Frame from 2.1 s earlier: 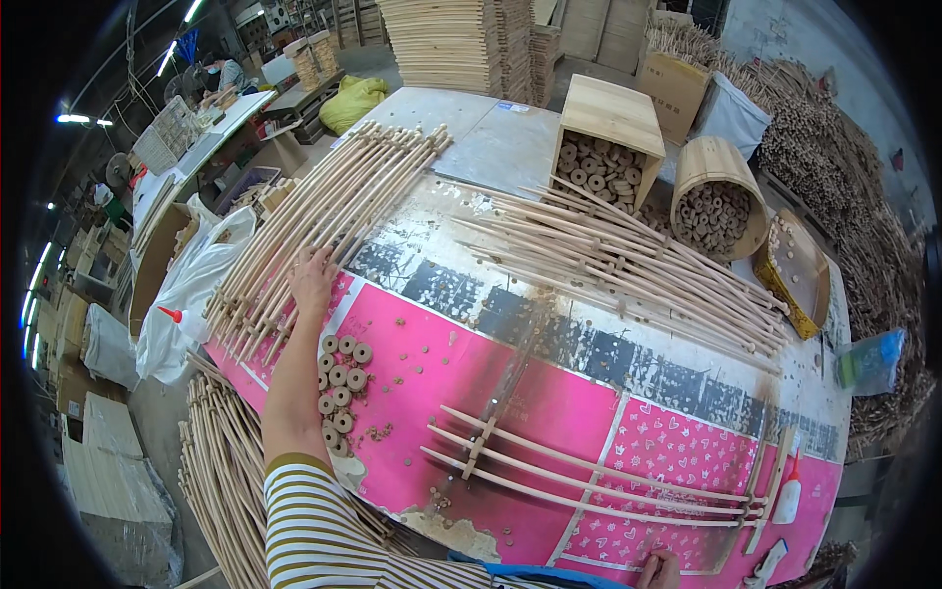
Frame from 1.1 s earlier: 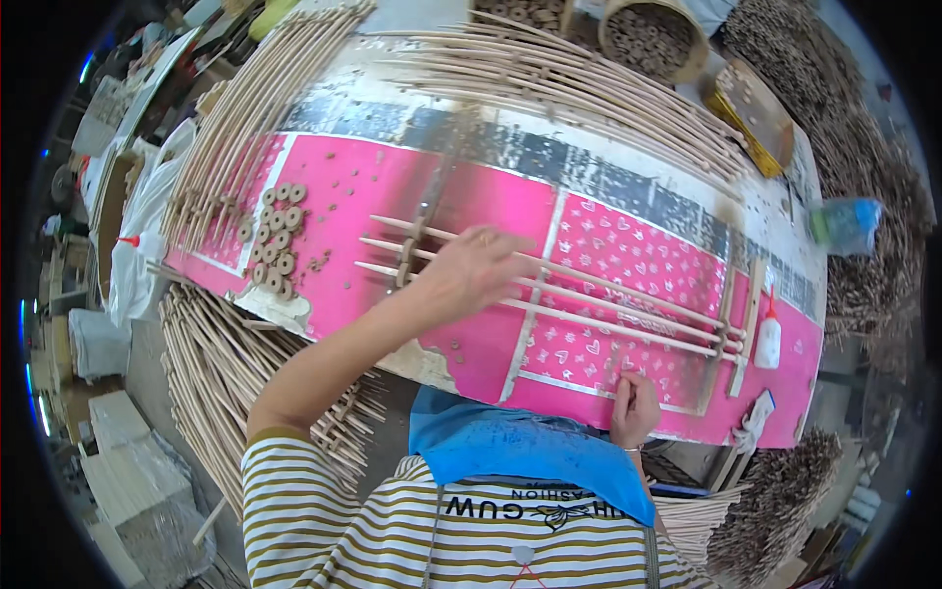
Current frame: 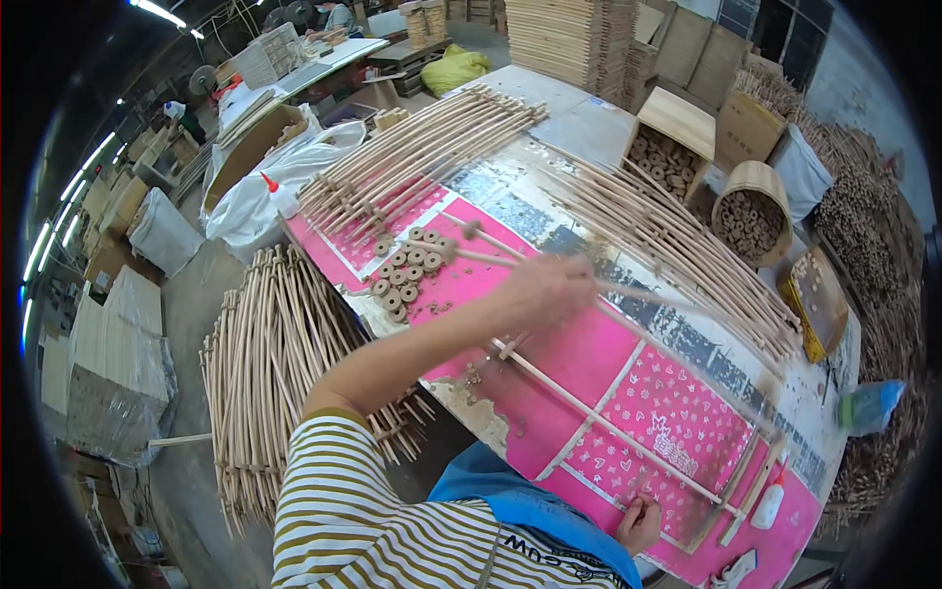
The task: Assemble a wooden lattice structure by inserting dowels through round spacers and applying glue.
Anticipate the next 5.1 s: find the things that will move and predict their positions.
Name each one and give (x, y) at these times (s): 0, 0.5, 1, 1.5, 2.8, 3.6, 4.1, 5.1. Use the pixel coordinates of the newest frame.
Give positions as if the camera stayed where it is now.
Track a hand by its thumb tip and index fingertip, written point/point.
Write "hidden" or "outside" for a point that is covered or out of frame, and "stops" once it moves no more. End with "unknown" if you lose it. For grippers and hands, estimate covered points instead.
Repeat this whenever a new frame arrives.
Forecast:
pair of wooden dowels with spacers: (589, 290) (431, 133) (423, 143) hidden hidden hidden hidden hidden
wooden dowel with spacers: (603, 423) (603, 423) (603, 423) (603, 423) (603, 423) (597, 420) (461, 177) (437, 180)
left hand: (581, 302)/(584, 299) (411, 152)/(421, 141) (403, 156)/(413, 138) (411, 161)/(420, 144) (408, 161)/(411, 154) (573, 413)/(599, 409) (451, 197)/(468, 175) (412, 168)/(416, 150)
right hand: (640, 501)/(641, 499) (637, 506)/(639, 501) (639, 515)/(644, 511) (639, 520)/(643, 516) (636, 524)/(640, 519) (648, 506)/(649, 504) (648, 503)/(651, 504) (643, 515)/(646, 517)

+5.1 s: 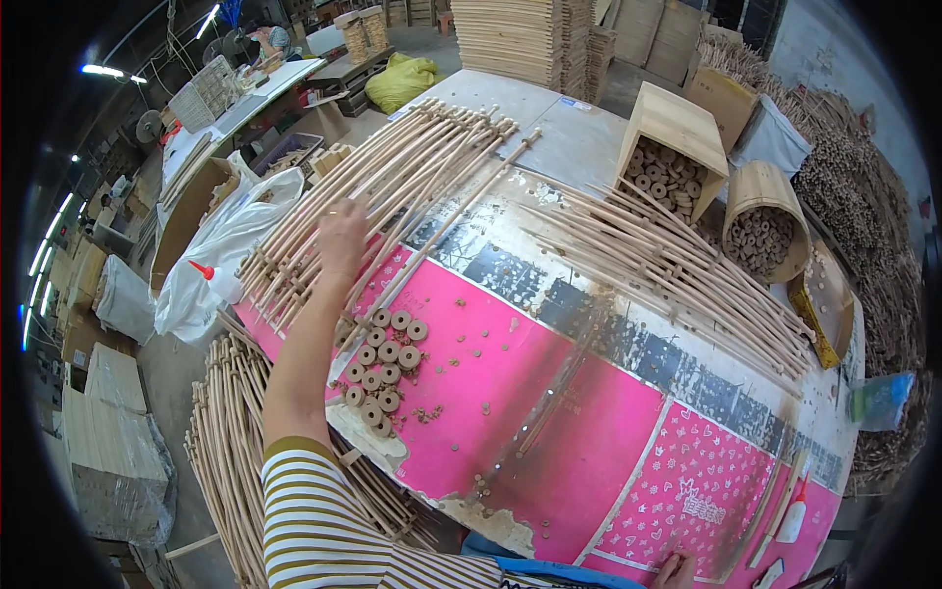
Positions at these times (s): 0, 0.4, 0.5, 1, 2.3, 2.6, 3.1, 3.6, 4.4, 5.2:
white work glove with blue cuff: (770, 574) (770, 574) (770, 574) (770, 574) (770, 574) (770, 574) (770, 574) (770, 574) (770, 574) (742, 480)
left hand: (362, 220)/(363, 197) (390, 234)/(389, 227) (386, 229)/(389, 221) (389, 245)/(397, 238) (423, 239)/(420, 212) (470, 258)/(467, 240) (462, 318)/(452, 293) (425, 322)/(422, 295) (521, 475)/(535, 459) (522, 510)/(539, 497)
right hand: (673, 556)/(675, 556) (671, 555)/(674, 553) (671, 554)/(673, 553) (670, 556)/(672, 558) (679, 554)/(678, 553) (681, 550)/(681, 549) (680, 545)/(679, 541) (677, 542)/(677, 537) (766, 554)/(781, 546) (743, 477)/(744, 472)

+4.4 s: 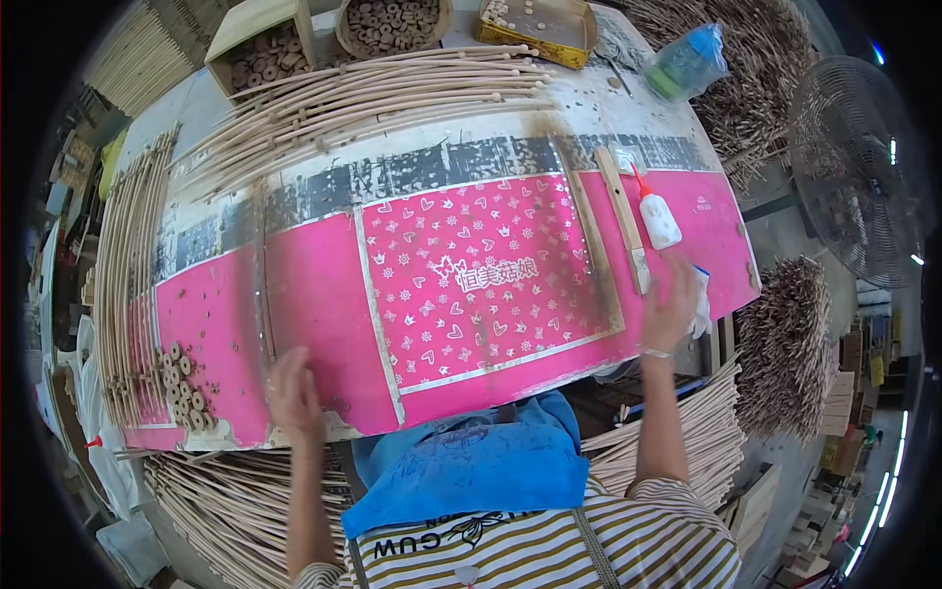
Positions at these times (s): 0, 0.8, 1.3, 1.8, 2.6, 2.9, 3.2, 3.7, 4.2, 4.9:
white work glove with blue cuff: (695, 300) (557, 219) (567, 218) (573, 254) (501, 254) (285, 266) (291, 382) (297, 345) (657, 305) (694, 293)
left hand: (304, 372)/(301, 351) (336, 400)/(337, 379) (338, 396)/(338, 374) (344, 394)/(344, 374) (353, 387)/(347, 368) (286, 423)/(276, 410) (272, 453)/(261, 441) (301, 417)/(275, 403) (320, 334)/(302, 305) (340, 142)/(362, 88)
right hand: (656, 273)/(667, 255) (558, 216)/(556, 211) (569, 204)/(567, 201) (580, 230)/(582, 230) (500, 226)/(503, 220) (275, 246)/(276, 237) (294, 389)/(290, 382) (288, 342)/(288, 336) (661, 302)/(667, 293) (552, 341)/(552, 333)

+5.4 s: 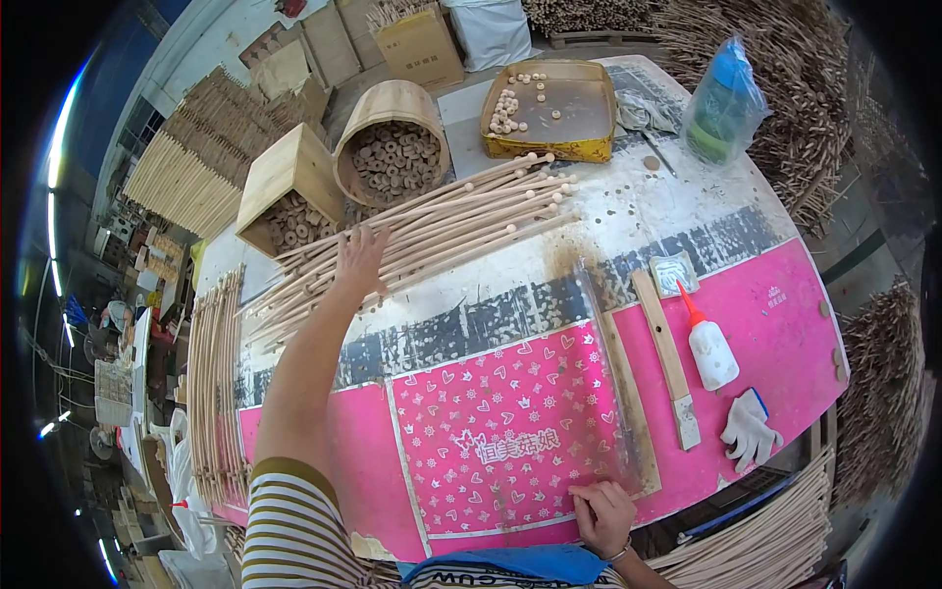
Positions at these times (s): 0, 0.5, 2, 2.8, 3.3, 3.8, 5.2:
bunch of ball-tipped wooden dowels: (412, 240) (411, 243) (351, 248) (436, 330) (455, 364) (438, 387) (449, 424)
ball-tipped dowel with spacer: hidden hidden hidden (443, 240) (439, 245) (404, 244) (443, 381)
ball-tipped dowel with spacer: hidden hidden (404, 301) (450, 294) (450, 294) (423, 286) (446, 388)
left hand: (381, 296)/(384, 224) (394, 287)/(398, 230) (328, 297)/(355, 258) (411, 358)/(428, 319) (442, 375)/(455, 342) (431, 397)/(451, 351) (405, 447)/(428, 423)
right hand: (576, 498)/(575, 491) (577, 497)/(576, 490) (578, 494)/(577, 489) (565, 469)/(558, 446) (495, 263)/(473, 226) (449, 264)/(445, 248) (454, 397)/(448, 389)

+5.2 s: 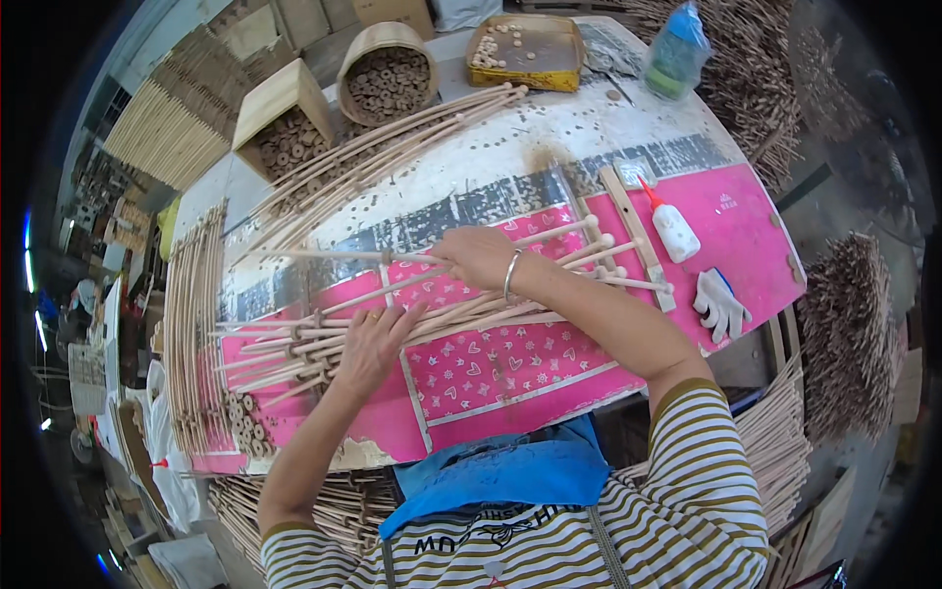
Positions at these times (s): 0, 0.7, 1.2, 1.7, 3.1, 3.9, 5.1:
bunch of ball-tipped wooden dowels: (434, 320) (443, 314) (445, 307) (453, 295) (448, 286) (454, 281) (456, 279)
ball-tipped dowel with spacer: (434, 272) (456, 258) hidden hidden hidden hidden hidden
left hand: (396, 332)/(421, 300) (402, 346)/(421, 318) (404, 330)/(416, 307) (399, 235)/(430, 204) (451, 213)/(455, 199) (426, 209)/(433, 198) (464, 242)/(478, 214)
right hand: (444, 275)/(437, 269) (444, 262)/(436, 259) (431, 260)/(421, 248) (506, 317)/(497, 294) (504, 318)/(496, 299) stops

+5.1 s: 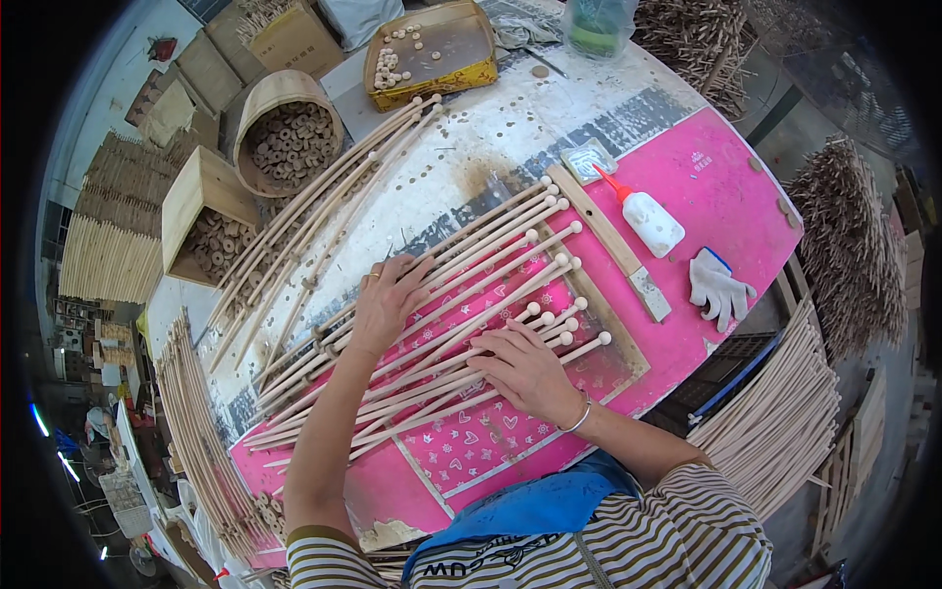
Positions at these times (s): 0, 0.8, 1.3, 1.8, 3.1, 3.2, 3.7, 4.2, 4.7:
bunch of ball-tipped wooden dowels: (427, 342) (429, 341) (432, 341) (433, 342) (443, 348) (443, 347) (447, 345) (432, 363) (418, 393)
left hand: (424, 294)/(429, 259) (411, 290)/(426, 275) (423, 312)/(435, 296) (466, 287)/(476, 273) (441, 363)/(453, 336) (435, 361)/(448, 333) (444, 359)/(470, 329) (450, 353)/(474, 317) (423, 373)/(440, 331)
right hand: (488, 377)/(475, 360) (493, 381)/(478, 364) (494, 382)/(480, 364) (492, 386)/(478, 368) (499, 389)/(485, 366) (491, 369)/(481, 344) (503, 376)/(502, 364) (518, 428)/(487, 381) (526, 433)/(486, 404)

